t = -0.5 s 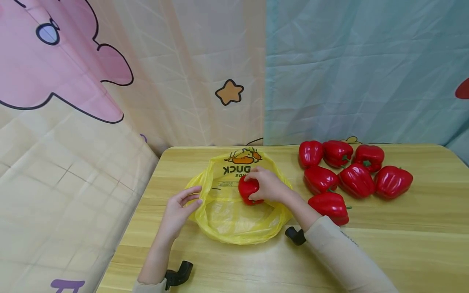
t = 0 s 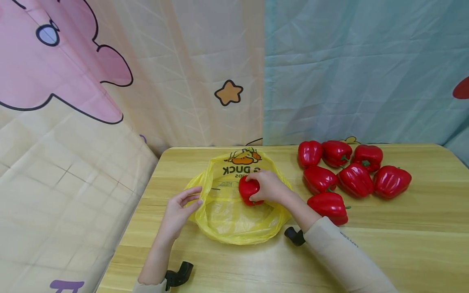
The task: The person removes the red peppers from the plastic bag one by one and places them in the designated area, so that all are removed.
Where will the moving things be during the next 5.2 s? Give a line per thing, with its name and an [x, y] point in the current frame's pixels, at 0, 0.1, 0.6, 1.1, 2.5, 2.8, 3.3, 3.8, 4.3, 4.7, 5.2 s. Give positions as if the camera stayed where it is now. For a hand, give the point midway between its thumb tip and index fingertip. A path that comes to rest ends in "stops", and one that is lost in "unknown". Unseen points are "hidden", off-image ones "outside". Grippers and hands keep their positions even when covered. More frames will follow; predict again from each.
red bell pepper: [251, 190] [250, 190] [247, 190] [246, 189] [258, 175] [265, 171] [278, 167] [295, 166] [313, 168] [326, 171] [339, 178]
right hand: [246, 192] [246, 192] [244, 193] [243, 192] [258, 179] [266, 176] [280, 171] [298, 169] [318, 171] [331, 175] [346, 184]

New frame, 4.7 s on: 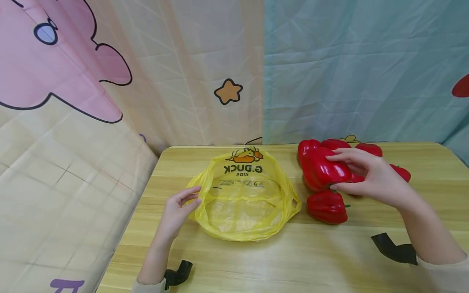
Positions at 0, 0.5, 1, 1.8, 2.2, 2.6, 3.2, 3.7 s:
red bell pepper: [326, 169] [340, 176] [351, 185] [368, 194] [372, 199] [373, 205] [376, 209] [375, 211]
right hand: [332, 173] [346, 182] [357, 188] [374, 197] [378, 201] [378, 205] [381, 209] [379, 212]

